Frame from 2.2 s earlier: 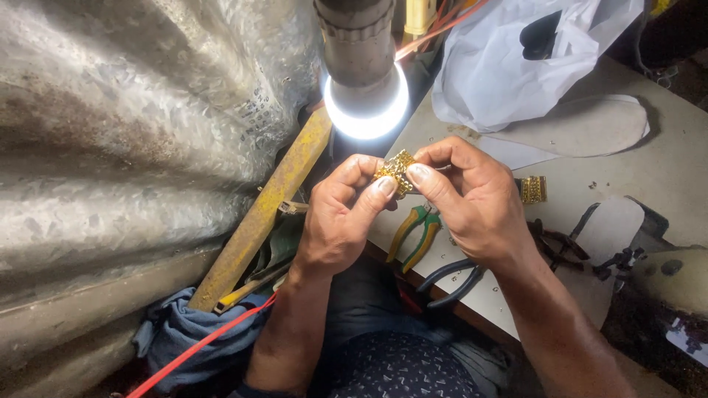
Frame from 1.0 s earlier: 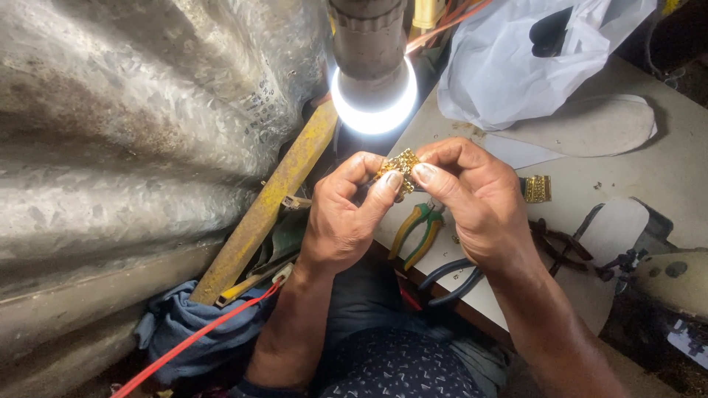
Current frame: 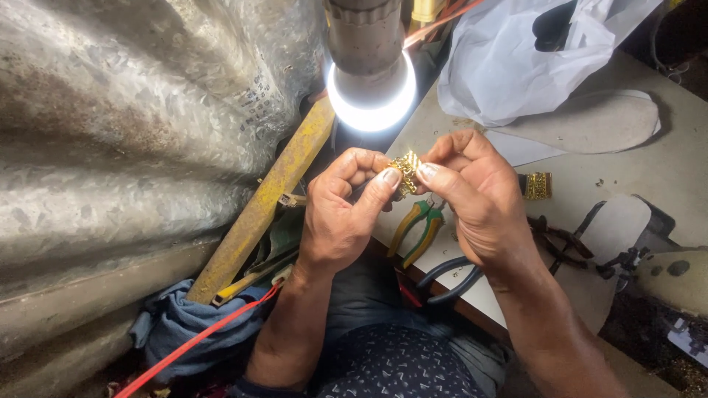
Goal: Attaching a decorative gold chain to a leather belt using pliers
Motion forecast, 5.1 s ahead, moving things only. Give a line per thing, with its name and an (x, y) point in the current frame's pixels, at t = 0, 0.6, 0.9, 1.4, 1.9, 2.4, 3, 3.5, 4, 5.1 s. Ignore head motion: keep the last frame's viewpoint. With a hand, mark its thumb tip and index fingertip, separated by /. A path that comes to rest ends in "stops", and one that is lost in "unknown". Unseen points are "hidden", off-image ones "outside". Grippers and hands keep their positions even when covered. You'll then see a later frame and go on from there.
black leather strap with gold end plates and chain: (404, 174) (406, 174) (411, 171) (409, 179) (410, 189) (409, 190) (409, 197) (390, 200) stops
left hand: (394, 174)/(393, 173) (393, 172)/(393, 182) (398, 177)/(398, 182) (405, 196)/(403, 186) (400, 194)/(398, 197) (399, 196)/(397, 195) (405, 209)/(399, 211) (379, 199)/(387, 201) (386, 208)/(396, 214) (381, 205)/(384, 202)
right hand: (425, 169)/(434, 157) (419, 175)/(433, 147) (414, 177)/(415, 152) (418, 174)/(417, 167) (428, 183)/(421, 174) (422, 185)/(419, 176) (419, 189)/(407, 179) (412, 182)/(389, 188) (412, 192)/(403, 198) (412, 196)/(407, 198)

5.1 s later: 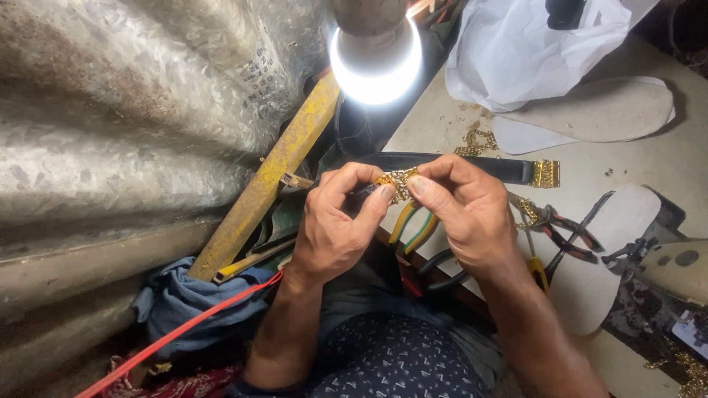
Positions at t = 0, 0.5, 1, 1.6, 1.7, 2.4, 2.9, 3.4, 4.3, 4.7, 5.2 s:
black leather strap with gold end plates and chain: (396, 185) (401, 188) (403, 186) (410, 183) (408, 185) (412, 186) (415, 185) (423, 184) (420, 197) (396, 195) (385, 239)
left hand: (384, 186)/(388, 184) (388, 193)/(395, 188) (396, 189)/(395, 178) (400, 192)/(398, 179) (399, 192)/(397, 179) (402, 195)/(401, 176) (405, 193)/(407, 180) (411, 197)/(414, 182) (416, 208)/(418, 202) (399, 207)/(394, 197) (379, 250)/(377, 241)
right hand: (416, 178)/(412, 181) (426, 177)/(419, 176) (425, 183)/(418, 159) (421, 191)/(427, 162) (428, 186)/(422, 173) (431, 187)/(419, 160) (424, 188)/(425, 172) (422, 191)/(432, 166) (438, 187)/(429, 179) (483, 219)/(478, 201) (446, 350)/(440, 338)

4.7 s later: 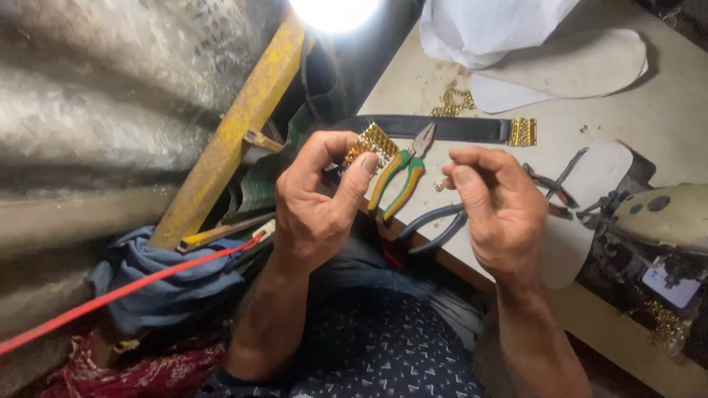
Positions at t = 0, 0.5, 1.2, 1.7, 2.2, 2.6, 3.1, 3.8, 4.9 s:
black leather strap with gold end plates and chain: (368, 147) (359, 195) (380, 178) (375, 155) (410, 147) (399, 112) (393, 125) (404, 120) (403, 123)
left hand: (373, 159)/(367, 150) (353, 208)/(351, 198) (378, 188)/(375, 190) (377, 159)/(370, 146) (390, 132)/(388, 145) (386, 101)/(388, 105) (376, 122)/(377, 135) (381, 113)/(387, 119) (384, 115)/(388, 113)
right hand: (461, 172)/(455, 155) (428, 315)/(423, 304) (560, 375)/(558, 353) (474, 282)/(457, 237) (425, 135)/(419, 137) (399, 124)/(401, 108) (395, 137)/(388, 124) (394, 138)/(403, 125) (409, 132)/(404, 122)

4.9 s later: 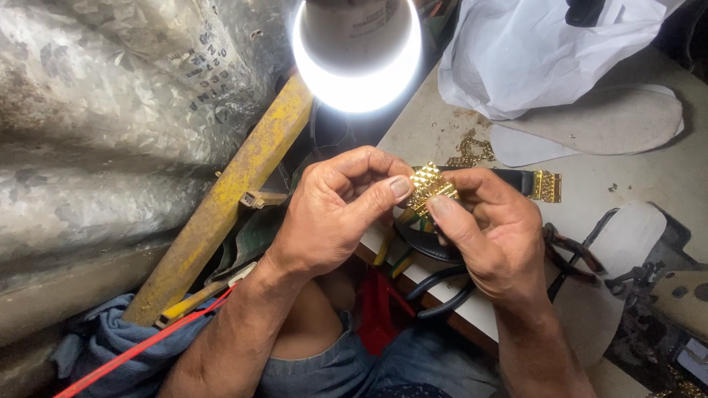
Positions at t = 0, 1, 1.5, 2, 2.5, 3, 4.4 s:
left hand: (408, 185)/(411, 181) (410, 191)/(411, 196) (405, 187)/(411, 194) (406, 185)/(410, 191) (409, 188)/(414, 192) (412, 192)/(415, 198) (404, 195)/(405, 207)
right hand: (435, 202)/(429, 189) (427, 203)/(429, 192) (425, 214)/(429, 195) (425, 215)/(431, 195) (436, 212)/(429, 198) (438, 208)/(435, 197) (421, 212)/(424, 193)

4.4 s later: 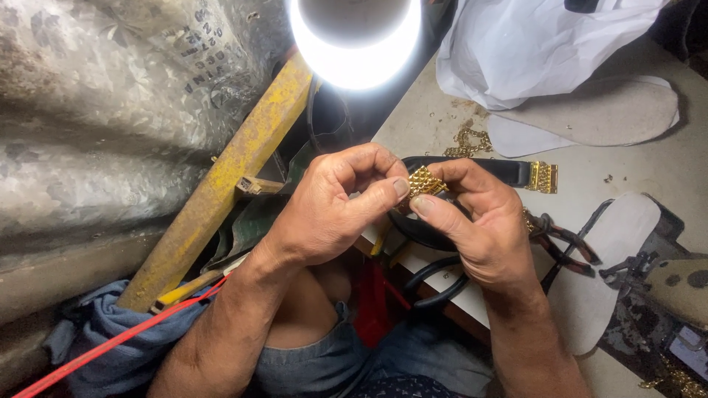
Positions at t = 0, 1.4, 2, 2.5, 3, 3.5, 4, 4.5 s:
black leather strap with gold end plates and chain: (423, 186) (430, 176) (433, 186) (442, 191) stops
left hand: (402, 182)/(403, 194) (405, 192)/(417, 164) (430, 220)/(422, 176) (440, 219)/(432, 164) (439, 216)/(433, 162) (436, 215)/(432, 161) (435, 214)/(429, 162) (435, 206)/(428, 163)
right hand: (419, 201)/(422, 181) (458, 173)/(461, 177) (459, 182)/(457, 176) (471, 201)/(464, 187) (469, 188)/(458, 167) (463, 185)/(458, 170) (453, 192)/(460, 174) (449, 188)/(463, 173)

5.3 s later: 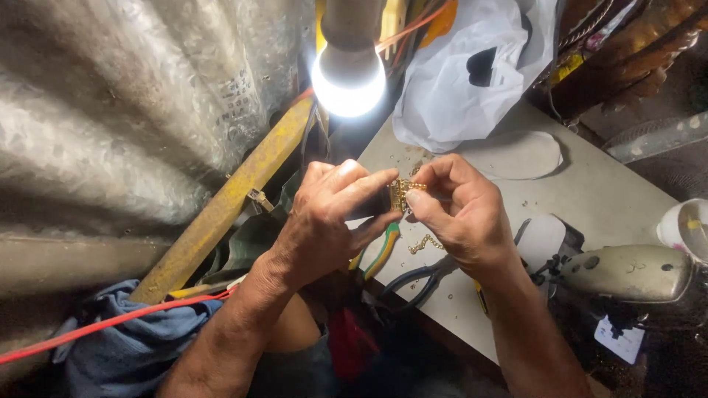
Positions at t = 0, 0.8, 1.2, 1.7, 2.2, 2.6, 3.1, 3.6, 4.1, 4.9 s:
black leather strap with gold end plates and chain: (403, 193) (402, 191) (402, 192) (399, 191) (396, 191) (391, 192) stops
left hand: (402, 212)/(394, 175) (400, 209)/(393, 172) (401, 211)/(393, 171) (398, 213)/(390, 170) (394, 213)/(381, 186) (397, 214)/(395, 199) (383, 201)/(383, 207) stops
right hand: (410, 196)/(416, 188) (416, 201)/(416, 183) (419, 195)/(416, 179) (413, 193)/(409, 182) (412, 191)/(409, 180) (406, 193)/(403, 179) (402, 200)/(399, 186) (406, 198)/(406, 186) stops

